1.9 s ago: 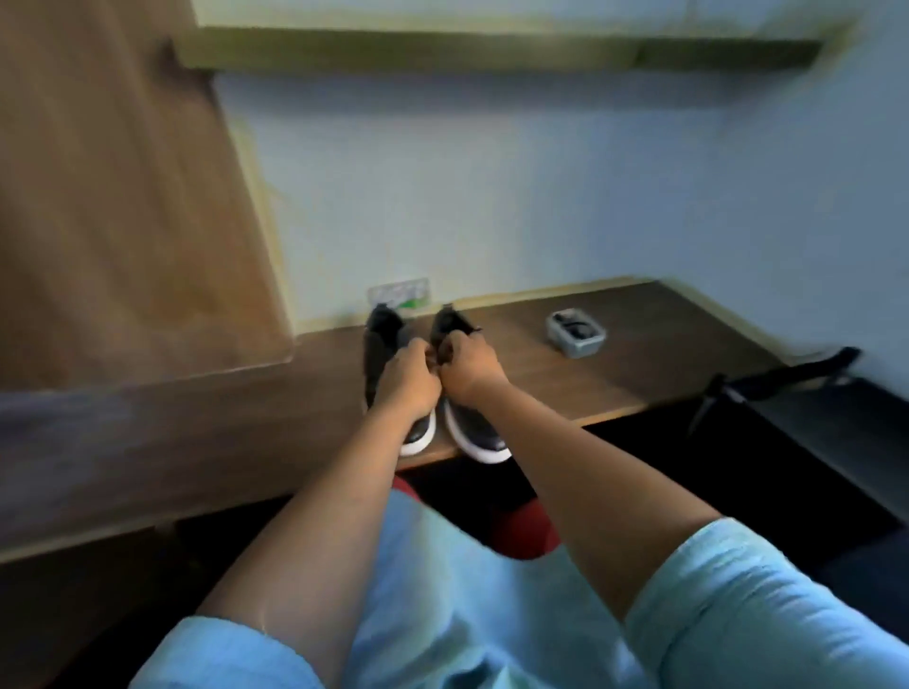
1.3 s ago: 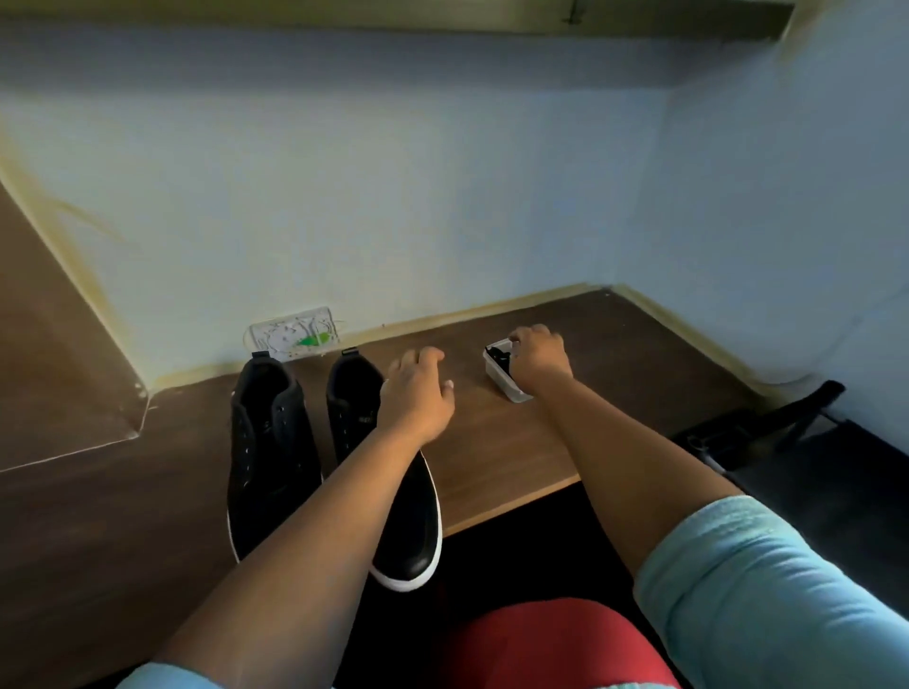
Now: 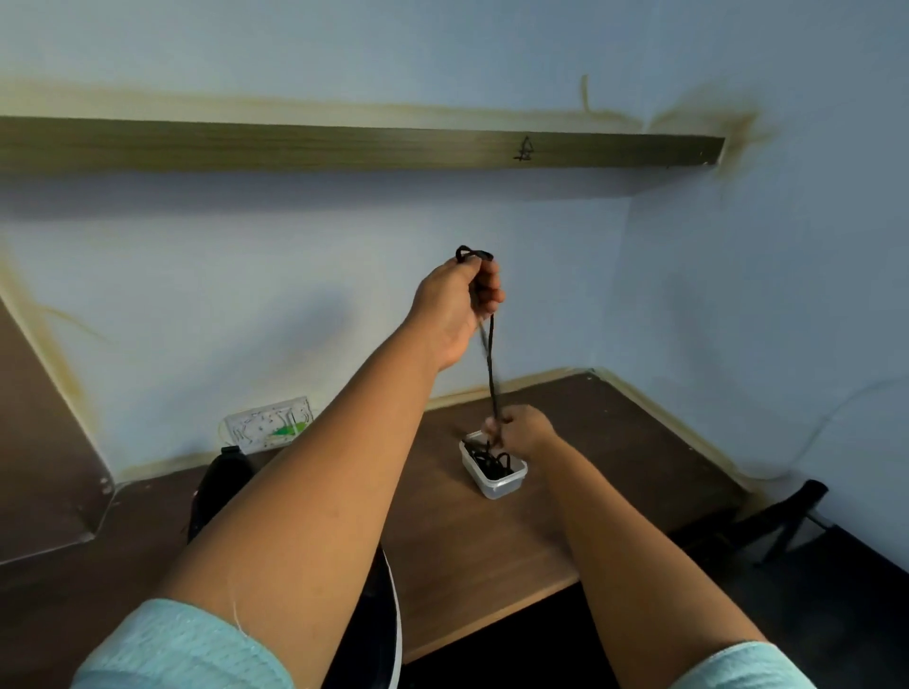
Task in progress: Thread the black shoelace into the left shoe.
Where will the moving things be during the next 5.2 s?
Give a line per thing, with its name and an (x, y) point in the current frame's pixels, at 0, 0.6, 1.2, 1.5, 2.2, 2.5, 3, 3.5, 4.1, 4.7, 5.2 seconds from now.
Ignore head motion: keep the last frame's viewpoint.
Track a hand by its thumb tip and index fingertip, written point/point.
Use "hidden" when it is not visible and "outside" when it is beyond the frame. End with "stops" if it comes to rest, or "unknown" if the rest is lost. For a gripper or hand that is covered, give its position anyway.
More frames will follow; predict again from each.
black shoelace: (489, 324) (495, 316) (338, 393) (216, 538) (123, 626) outside outside (16, 669) (56, 655) (49, 658) (63, 648)
left hand: (474, 268)/(494, 270) (486, 266)/(491, 255) (278, 338)/(288, 362) (126, 514)/(133, 540) outside (193, 544)/(195, 526) (181, 507)/(194, 529) (205, 547)/(197, 576) (252, 559)/(254, 569) (256, 563)/(252, 577) (250, 569)/(251, 587)
right hand: (487, 420)/(486, 429) (463, 410)/(476, 374) (376, 423)/(373, 398) (299, 562)/(273, 514) (287, 538)/(257, 533) (221, 529)/(215, 501) (266, 533)/(259, 533) (222, 591)/(242, 549) (276, 573)/(281, 547) (283, 563)/(278, 549) (379, 457)/(386, 441)

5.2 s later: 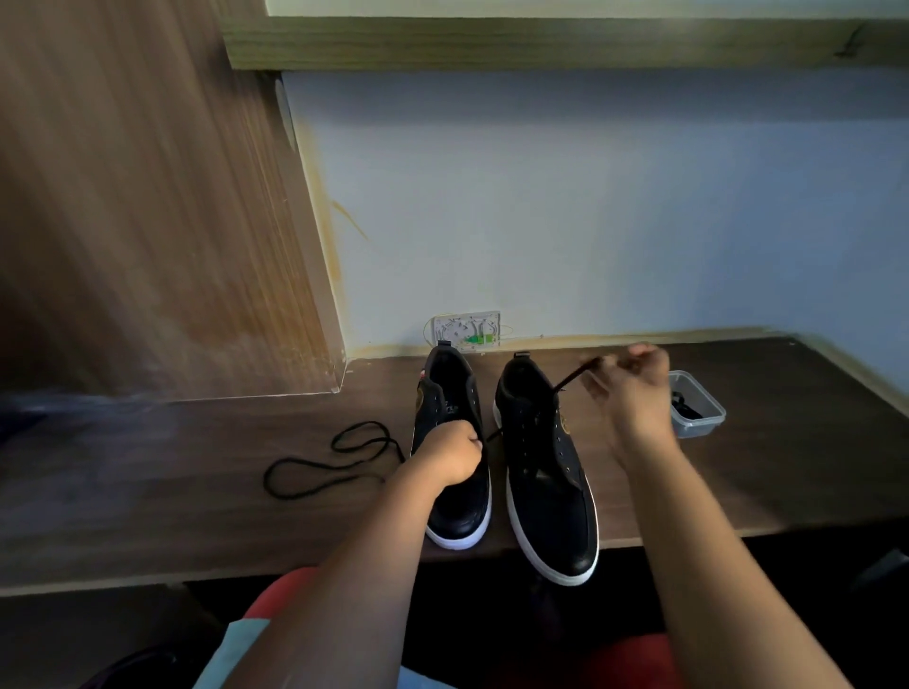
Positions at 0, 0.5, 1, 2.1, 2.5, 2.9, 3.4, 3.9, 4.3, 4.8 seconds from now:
black shoelace: (348, 457) (342, 461) (348, 462) (363, 466) (372, 469) (370, 467) (524, 389) (458, 392) (500, 382) (570, 332)
left hand: (475, 439)/(472, 453) (466, 442)/(475, 454) (462, 445)/(473, 460) (474, 430)/(464, 414) (477, 444)/(465, 447) (465, 446)/(468, 465) (448, 370)/(453, 390) (420, 66)/(465, 93) (299, 7)/(316, 27) outside
right hand: (610, 367)/(625, 352) (515, 415)/(518, 408) (561, 374)/(544, 366) (568, 331)/(511, 374) (589, 326)/(527, 368) (578, 329)/(524, 372) (584, 319)/(553, 314) (728, 100)/(661, 71) outside unknown

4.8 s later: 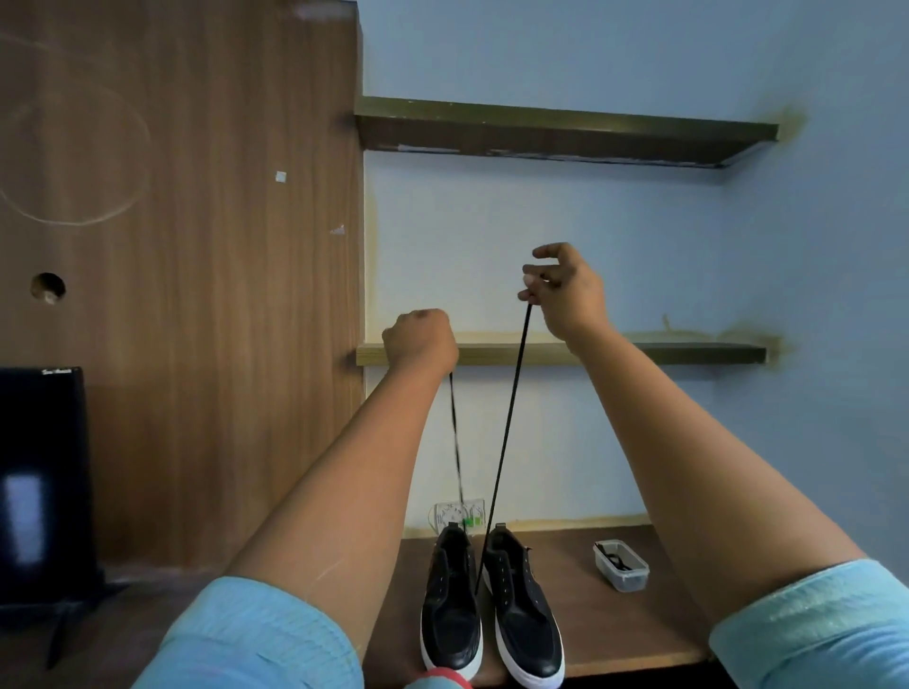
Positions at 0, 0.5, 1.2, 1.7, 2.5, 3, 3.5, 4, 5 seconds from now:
black shoelace: (497, 455) (501, 417) (509, 418) (507, 425) (478, 565) (475, 622) (450, 599) (436, 606) (390, 567)
left hand: (433, 337)/(432, 338) (511, 297)/(509, 304) (518, 291)/(521, 290) (519, 292)/(523, 289) (473, 469)/(475, 468) (457, 577)/(442, 568) (429, 601)/(427, 586) (425, 601)/(426, 589) (342, 544)/(348, 530)
right hand: (539, 278)/(539, 259) (515, 292)/(536, 287) (528, 285)/(548, 263) (528, 281)/(551, 254) (510, 442)/(505, 438) (472, 560)/(472, 566) (450, 586)/(449, 583) (442, 598)/(441, 598) (443, 592)/(446, 598)

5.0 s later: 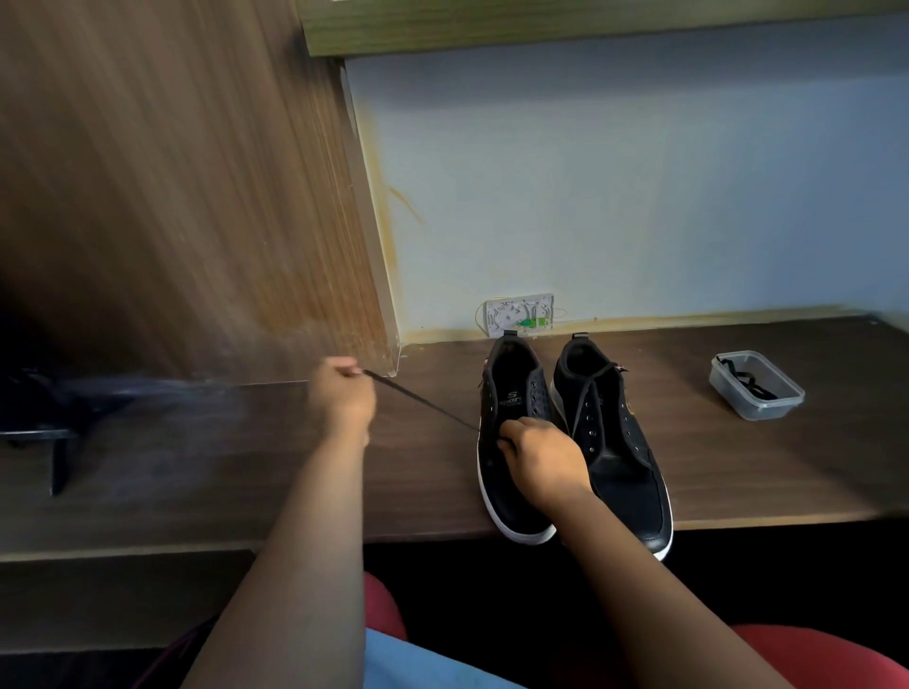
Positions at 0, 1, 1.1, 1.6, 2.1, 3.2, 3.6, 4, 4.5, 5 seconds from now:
black shoelace: (423, 402) (347, 475) (374, 481) (405, 444) (431, 464) (512, 404) (503, 431) stops
left hand: (350, 376)/(355, 358) (478, 440)/(471, 421) (493, 433)/(488, 437) (403, 385)/(406, 395) (472, 372)/(489, 353) (472, 421)/(466, 394) (487, 430)/(496, 435) (493, 433)/(499, 434) (501, 432)/(497, 430) (499, 430)/(497, 426)
right hand: (501, 434)/(505, 438) (504, 435)/(508, 437) (506, 438)/(509, 437) (506, 452)/(518, 420) (436, 448)/(433, 446) (571, 394)/(550, 356) (520, 440)/(527, 438) (513, 436)/(517, 433) (514, 438)/(523, 438) (514, 440)/(523, 438)

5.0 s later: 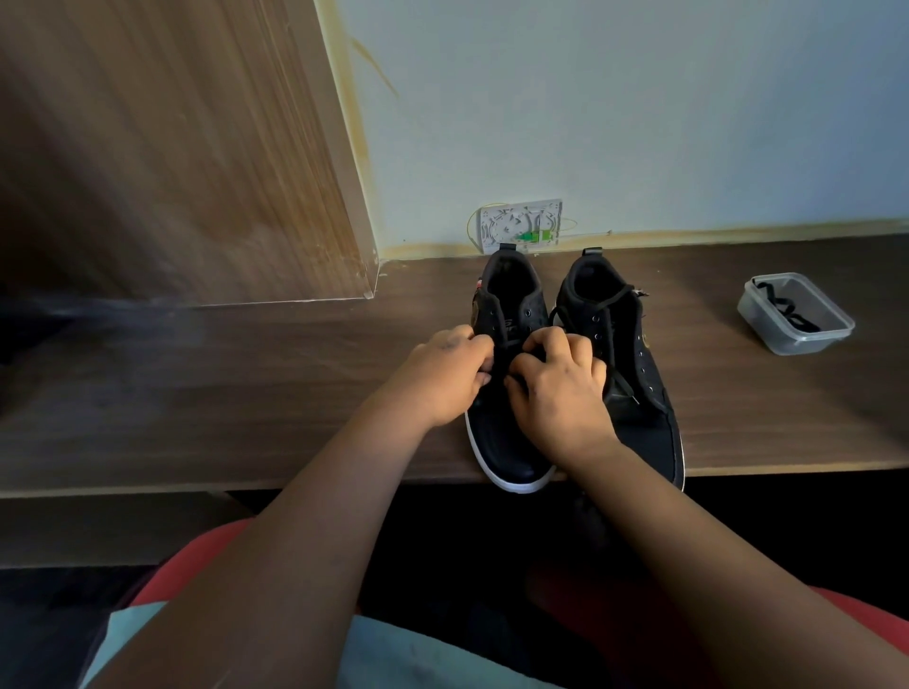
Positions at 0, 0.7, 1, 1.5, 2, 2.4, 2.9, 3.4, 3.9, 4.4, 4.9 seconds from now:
black shoelace: (497, 364) (417, 349) (328, 300) (311, 396) (312, 401) (316, 400) (315, 400) (288, 401) (392, 285) (449, 378) (467, 332)
left hand: (490, 365)/(488, 360) (373, 323)/(380, 332) (251, 242)/(257, 256) (466, 377)/(473, 353) (480, 375)/(484, 372) (482, 369)/(481, 373) (477, 370)/(474, 370) (479, 365)/(470, 384) (374, 271)/(377, 280) (489, 334)/(498, 349) (460, 329)/(470, 349)
right hand: (507, 377)/(518, 373) (505, 378)/(516, 375) (507, 378)/(518, 376) (507, 377)/(516, 373) (507, 376)/(516, 371) (506, 376)/(516, 372) (504, 376)/(512, 370) (504, 376)/(513, 369) (507, 378)/(515, 373) (490, 342)/(498, 338) (555, 331)/(567, 344)

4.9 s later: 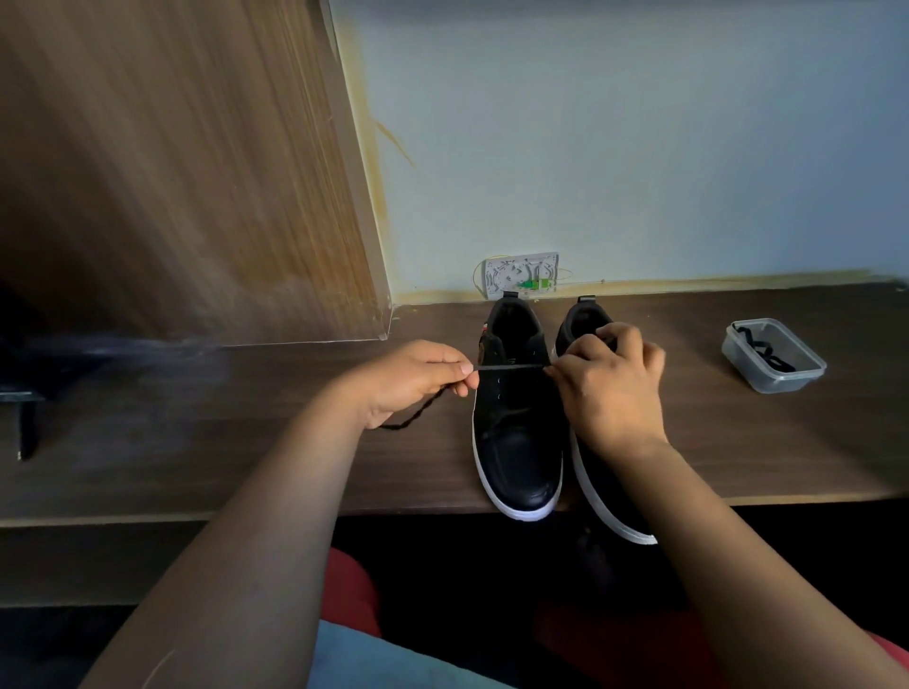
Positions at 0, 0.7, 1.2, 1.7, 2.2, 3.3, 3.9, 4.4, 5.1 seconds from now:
black shoelace: (476, 371) (489, 372) (484, 344) (351, 359) (535, 372) (452, 439) (536, 389) (545, 392) (539, 386)
left hand: (470, 368)/(479, 385) (478, 375)/(482, 389) (427, 326)/(423, 335) (252, 222)/(256, 259) (532, 377)/(524, 394) (520, 380)/(526, 383) (523, 384)/(531, 383) (512, 394)/(532, 390) (521, 400)/(532, 389)
right hand: (554, 370)/(565, 382) (525, 391)/(533, 356) (556, 376)/(562, 378) (432, 480)/(410, 438) (538, 387)/(531, 362) (537, 387)/(532, 380) (560, 396)/(547, 383) (560, 396)/(558, 390) (562, 395)/(543, 368)

